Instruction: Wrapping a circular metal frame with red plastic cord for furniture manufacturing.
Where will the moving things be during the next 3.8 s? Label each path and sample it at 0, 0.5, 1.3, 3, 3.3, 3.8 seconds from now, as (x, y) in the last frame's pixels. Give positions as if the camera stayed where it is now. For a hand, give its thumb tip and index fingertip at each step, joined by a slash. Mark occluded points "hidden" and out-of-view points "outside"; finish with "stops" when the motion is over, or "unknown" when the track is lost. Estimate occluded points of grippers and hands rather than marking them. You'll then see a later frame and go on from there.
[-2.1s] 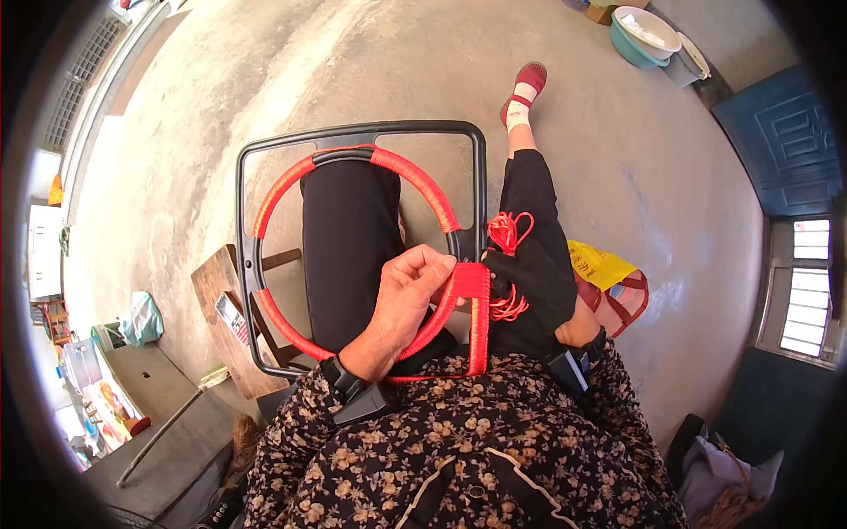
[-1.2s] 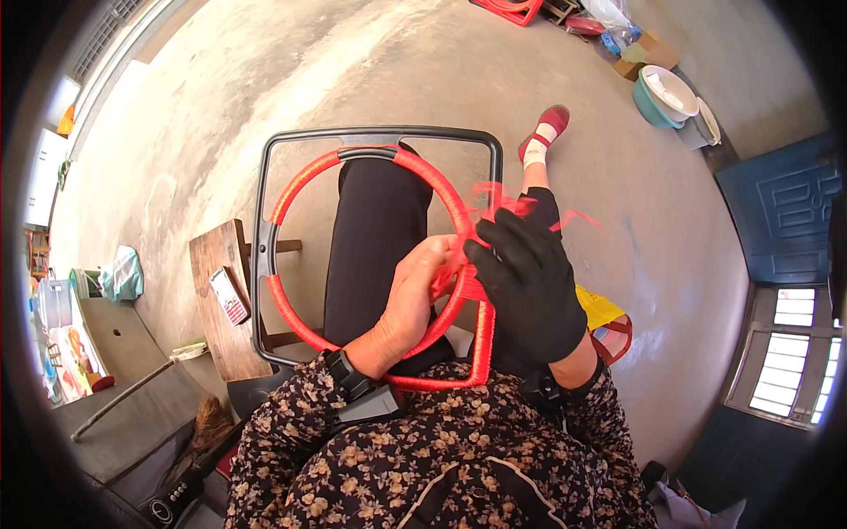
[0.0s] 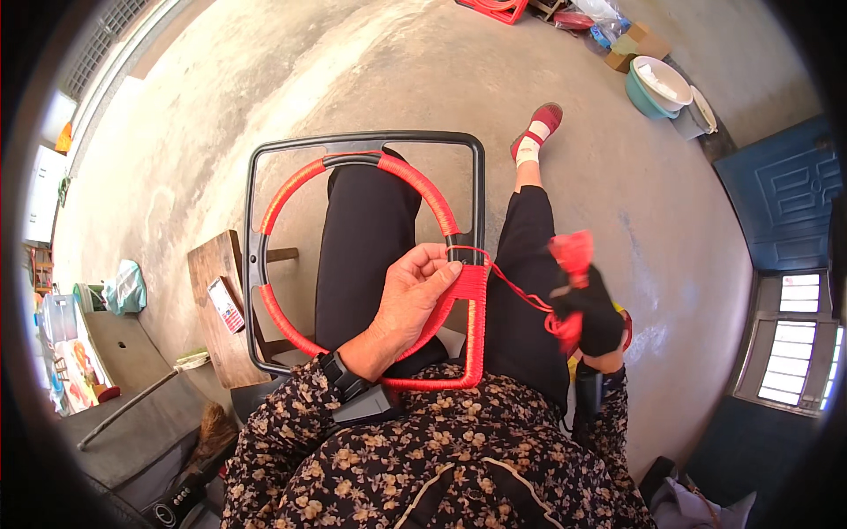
bundle of red plastic cord: (570, 284) (545, 299) (509, 316) (514, 279) (511, 271) (520, 275)
left hand: (456, 264)/(458, 251) (456, 265)/(455, 267) (449, 265)/(462, 271) (445, 259)/(452, 271) stops
right hand: (568, 283)/(563, 265) (523, 297)/(533, 283) (506, 316)/(497, 299) (500, 279)/(496, 276) (493, 268)/(491, 271) (506, 269)/(508, 268)

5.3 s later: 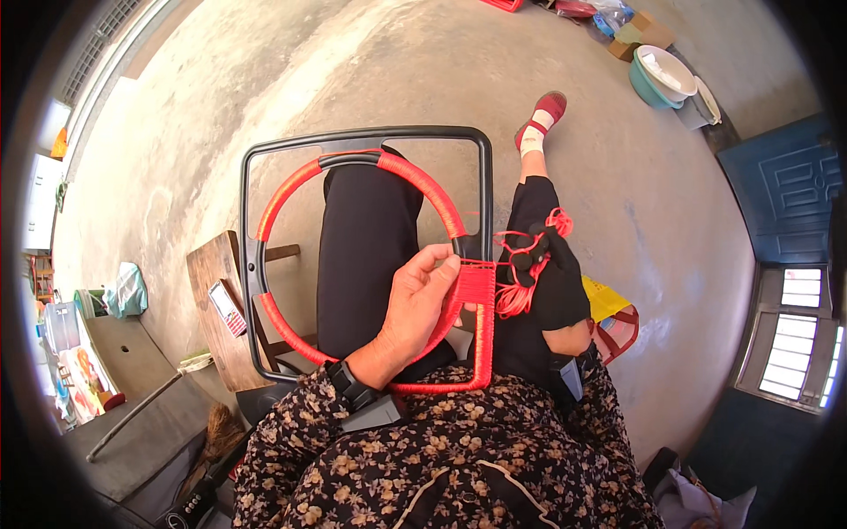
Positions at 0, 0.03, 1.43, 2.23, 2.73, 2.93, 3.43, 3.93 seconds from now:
bundle of red plastic cord: (531, 264) (530, 265) (440, 214) (647, 290) (541, 281) (553, 306) (682, 308) (496, 304)
left hand: (455, 256)/(467, 269) (454, 256)/(466, 269) (452, 257)/(460, 253) (458, 272)/(462, 284) (459, 268)/(458, 263) stops
right hand: (544, 231)/(537, 240) (545, 229)/(538, 240) (480, 274)/(471, 260) (667, 264)/(652, 259) (522, 277)/(514, 269) (542, 311)/(545, 290) (698, 292)/(688, 280) (475, 279)/(471, 243)

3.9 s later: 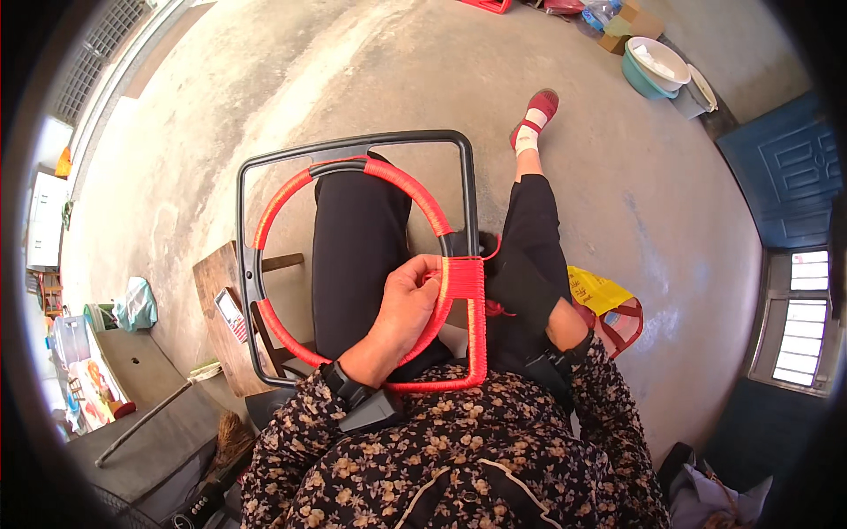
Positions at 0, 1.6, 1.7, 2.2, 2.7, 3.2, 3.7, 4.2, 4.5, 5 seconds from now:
bundle of red plastic cord: (492, 302) (640, 270) (593, 262) (534, 263) (562, 247) (429, 216) (579, 236) (514, 260) (522, 265) (511, 315)
left hand: (443, 270)/(452, 267) (441, 256)/(446, 254) (441, 255)/(446, 255) (441, 249)/(449, 263) (442, 248)/(457, 257) (433, 253)/(442, 244) (433, 246)/(447, 248) (446, 254)/(450, 248) (450, 258)/(451, 257) (437, 252)/(450, 257)
right hand: (471, 278)/(465, 243) (659, 254)/(651, 252) (637, 256)/(628, 254) (543, 239)/(519, 241) (549, 226)/(543, 224) (510, 232)/(502, 217) (589, 232)/(584, 225) (517, 271)/(512, 259) (514, 271)/(504, 265) (521, 326)/(514, 302)

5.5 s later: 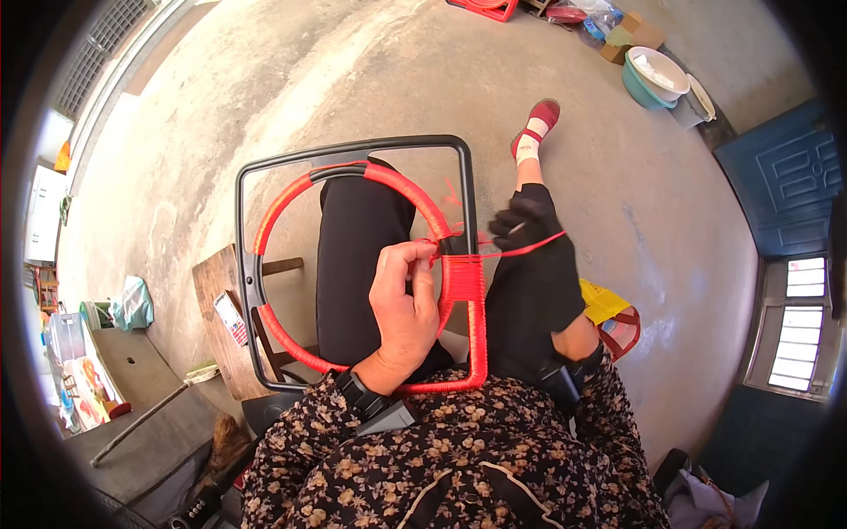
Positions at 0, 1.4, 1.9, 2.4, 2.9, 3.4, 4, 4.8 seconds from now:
bundle of red plastic cord: (426, 257) (636, 280) (436, 224) (434, 222) (671, 260) (526, 288) (513, 322) (429, 273)
left hand: (422, 256)/(426, 252) (451, 256)/(455, 263) (427, 264)/(432, 236) (441, 264)/(450, 263) (437, 255)/(446, 240) (443, 260)/(449, 254) (455, 259)/(454, 260) (440, 269)/(447, 265)
right hand: (530, 212)/(515, 197) (638, 273)/(629, 266) (499, 246)/(497, 228) (466, 267)/(457, 255) (642, 249)/(644, 241) (510, 242)/(504, 236) (510, 294)/(507, 282) (457, 264)/(452, 257)

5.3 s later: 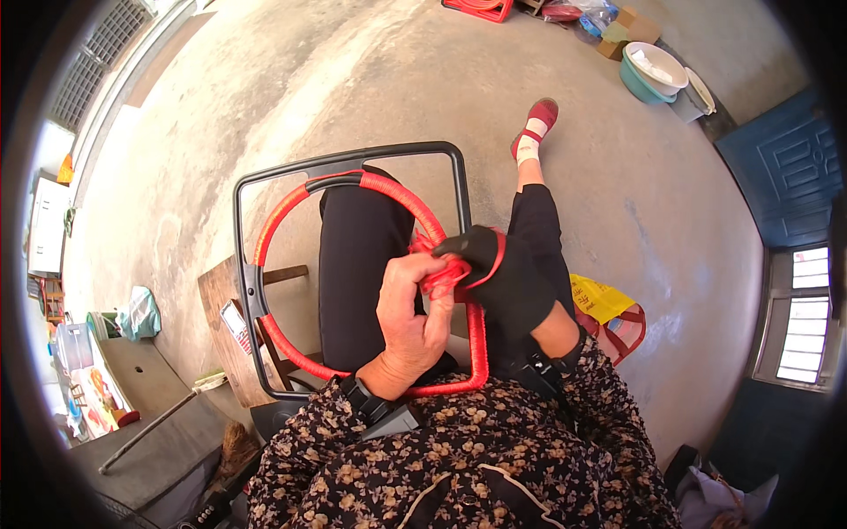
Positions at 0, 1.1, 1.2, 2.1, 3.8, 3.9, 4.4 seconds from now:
bundle of red plastic cord: (439, 266) (518, 265) (526, 259) (508, 270) (515, 283) (516, 283) (517, 228)
left hand: (443, 277)/(439, 265) (444, 264)/(453, 268) (445, 268)/(456, 270) (448, 268)/(455, 281) (428, 261)/(440, 274) (428, 263)/(438, 278) (427, 268)/(446, 278)
right hand: (453, 271)/(443, 246) (512, 255)/(506, 256) (515, 261)/(508, 262) (486, 270)/(489, 274) (507, 262)/(497, 262) (514, 258)/(503, 258) (525, 248)/(529, 228)

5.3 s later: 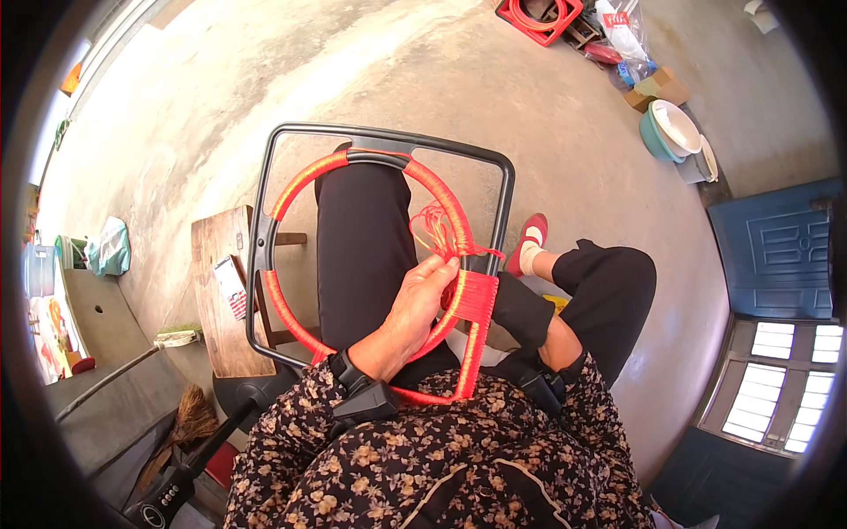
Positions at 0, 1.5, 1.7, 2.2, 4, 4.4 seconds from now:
bundle of red plastic cord: (439, 234) (565, 283) (617, 306) (684, 308) (668, 288) (505, 286)
right hand: (460, 293)/(452, 281) (568, 274)/(554, 275) (647, 264)/(631, 263) (697, 313)/(687, 298) (683, 274)/(678, 265) (498, 279)/(486, 289)

